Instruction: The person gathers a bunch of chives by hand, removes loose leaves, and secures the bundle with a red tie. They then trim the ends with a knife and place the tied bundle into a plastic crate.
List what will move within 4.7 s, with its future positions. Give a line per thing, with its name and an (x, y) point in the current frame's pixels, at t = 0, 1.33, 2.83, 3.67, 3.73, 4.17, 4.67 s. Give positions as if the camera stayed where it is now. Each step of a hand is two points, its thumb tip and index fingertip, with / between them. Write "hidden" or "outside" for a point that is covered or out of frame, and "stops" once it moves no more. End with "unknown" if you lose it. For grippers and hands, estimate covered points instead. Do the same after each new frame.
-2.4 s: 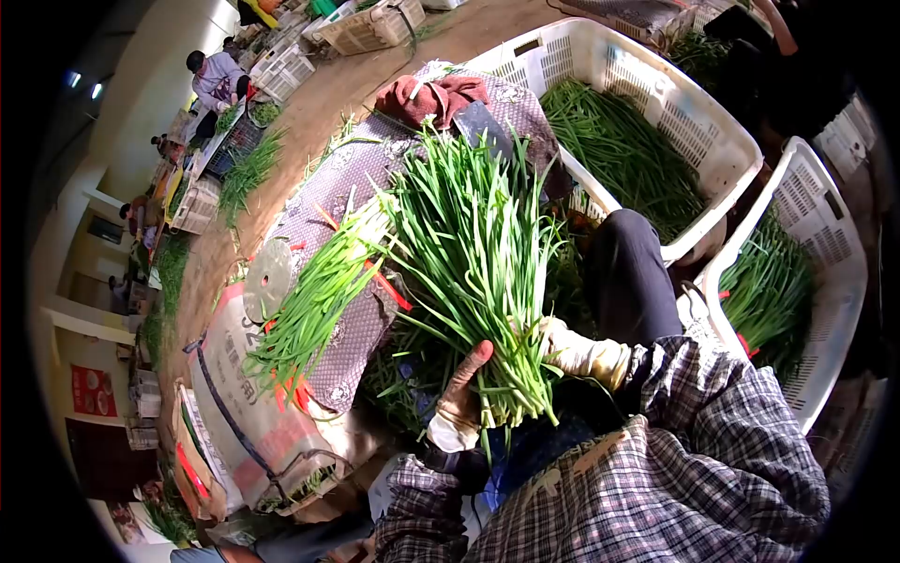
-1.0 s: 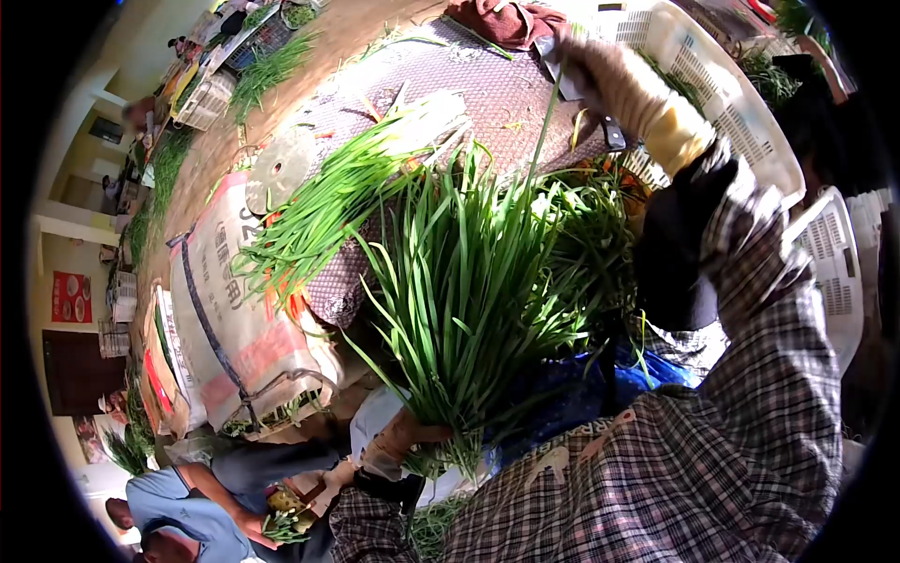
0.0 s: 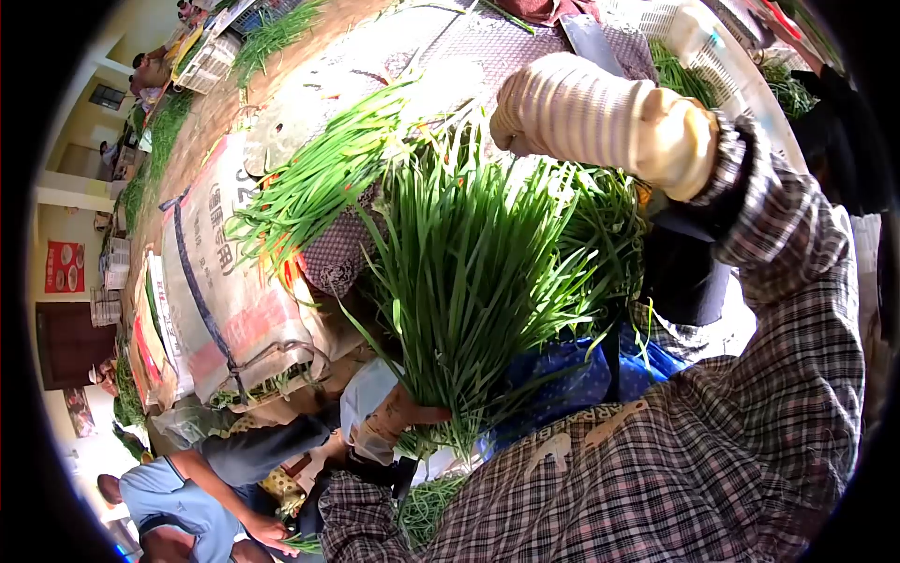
large bunch of green chives: (461, 289) (454, 277) (444, 283) (478, 264) (480, 261) (477, 262) (414, 260)
left hand: (446, 413)/(445, 374) (456, 405)/(456, 372) (433, 390)/(446, 371) (484, 384)/(483, 338) (504, 385)/(494, 332) (459, 301)/(452, 284) (411, 298)/(432, 288)
right hand: (513, 144)/(508, 137) outside (497, 382)/(455, 332) (523, 293)/(482, 287) (517, 292)/(480, 286) (492, 311)/(467, 280) (458, 313)/(484, 271)

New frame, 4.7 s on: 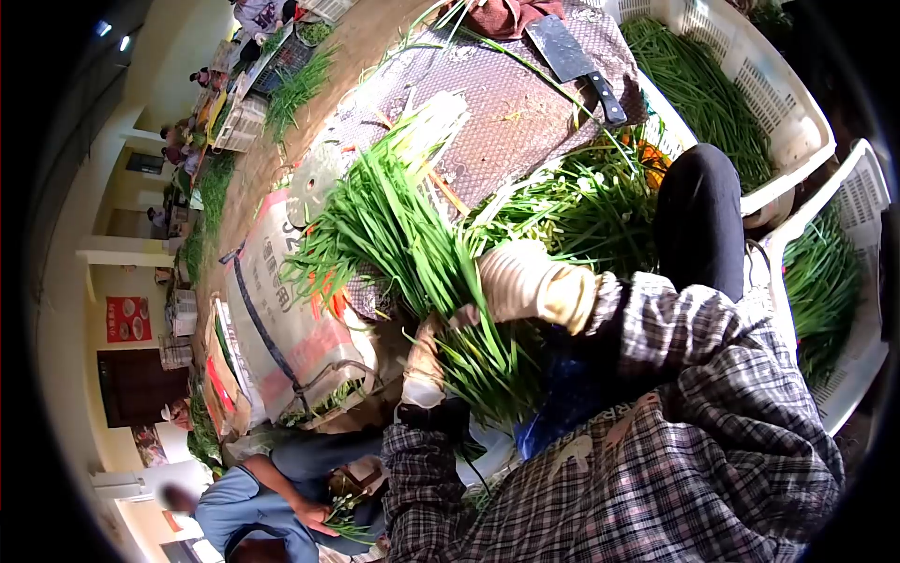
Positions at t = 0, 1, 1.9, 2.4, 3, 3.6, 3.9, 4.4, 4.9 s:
large bunch of green chives: (429, 281) (406, 249) (451, 0) outside outside (298, 167) (306, 217) (322, 255) (322, 277)
left hand: (436, 314)/(454, 303) (474, 341)/(455, 291) outside outside outside (122, 157)/(151, 132) (106, 227)/(137, 203) (120, 280)/(153, 274) (105, 333)/(142, 316)
right hand: (459, 321)/(488, 283) (449, 299)/(407, 238) outside outside outside (508, 163)/(502, 112) (451, 211)/(438, 199) (579, 256)/(590, 248) (516, 209)/(522, 203)

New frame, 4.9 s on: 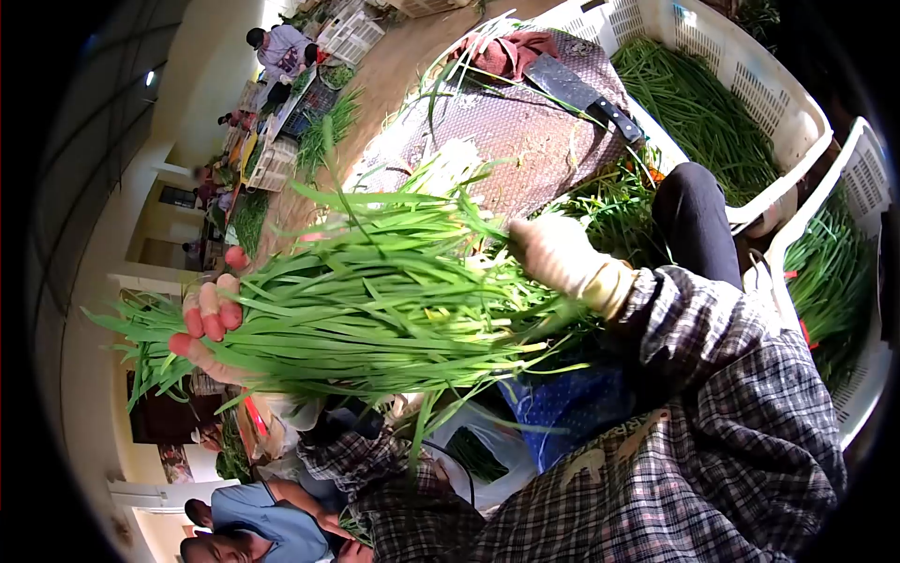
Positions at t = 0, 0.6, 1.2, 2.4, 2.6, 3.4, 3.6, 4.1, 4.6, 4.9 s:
large bunch of green chives: (352, 303) (366, 367) (378, 336) (367, 312) (372, 305) (363, 294) (365, 285) (364, 274) (348, 258) (344, 263)
left hand: (170, 336)/(205, 326) (173, 392)/(200, 380) (196, 299)/(217, 309) (193, 296)/(222, 304) (211, 281)/(244, 282) (217, 266)/(238, 270) (210, 255)/(233, 259) (222, 223)/(246, 223) (225, 217)/(255, 212) (209, 218)/(253, 211)
right hand: (519, 243)/(524, 237) (485, 243)/(496, 238) (495, 241)/(463, 258) (435, 266)/(418, 257) (480, 247)/(463, 258) (556, 341)/(554, 293) (481, 286)/(467, 276) (513, 236)/(501, 246) (514, 287)/(521, 286) (537, 320)/(539, 264)

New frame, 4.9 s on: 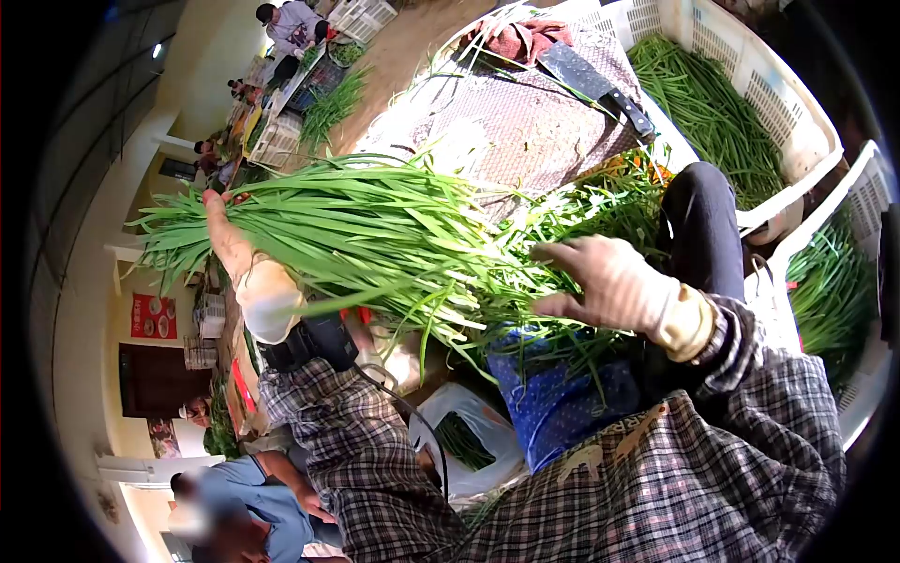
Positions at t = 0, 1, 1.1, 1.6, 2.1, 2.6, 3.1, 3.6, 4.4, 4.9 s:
large bunch of green chives: (342, 236) (338, 190) (332, 191) (328, 182) (337, 212) (337, 186) (347, 175) (351, 187) (334, 148) (314, 194)
left hand: (206, 184)/(252, 179) (196, 155)/(235, 146) (198, 160)/(236, 147) (170, 150)/(211, 141) (177, 144)/(210, 141) (192, 147)/(229, 138) (203, 124)/(244, 120) (215, 97)/(257, 99) (220, 83)/(245, 90) (190, 136)/(228, 132)
right hand: (538, 306)/(543, 249) (513, 257)/(496, 246) (567, 276)/(551, 261) (475, 235)/(435, 197) (540, 251)/(528, 255) (507, 250)/(472, 220) (538, 231)/(497, 205) (564, 209)/(547, 228) (516, 144)/(485, 151) (610, 319)/(601, 267)

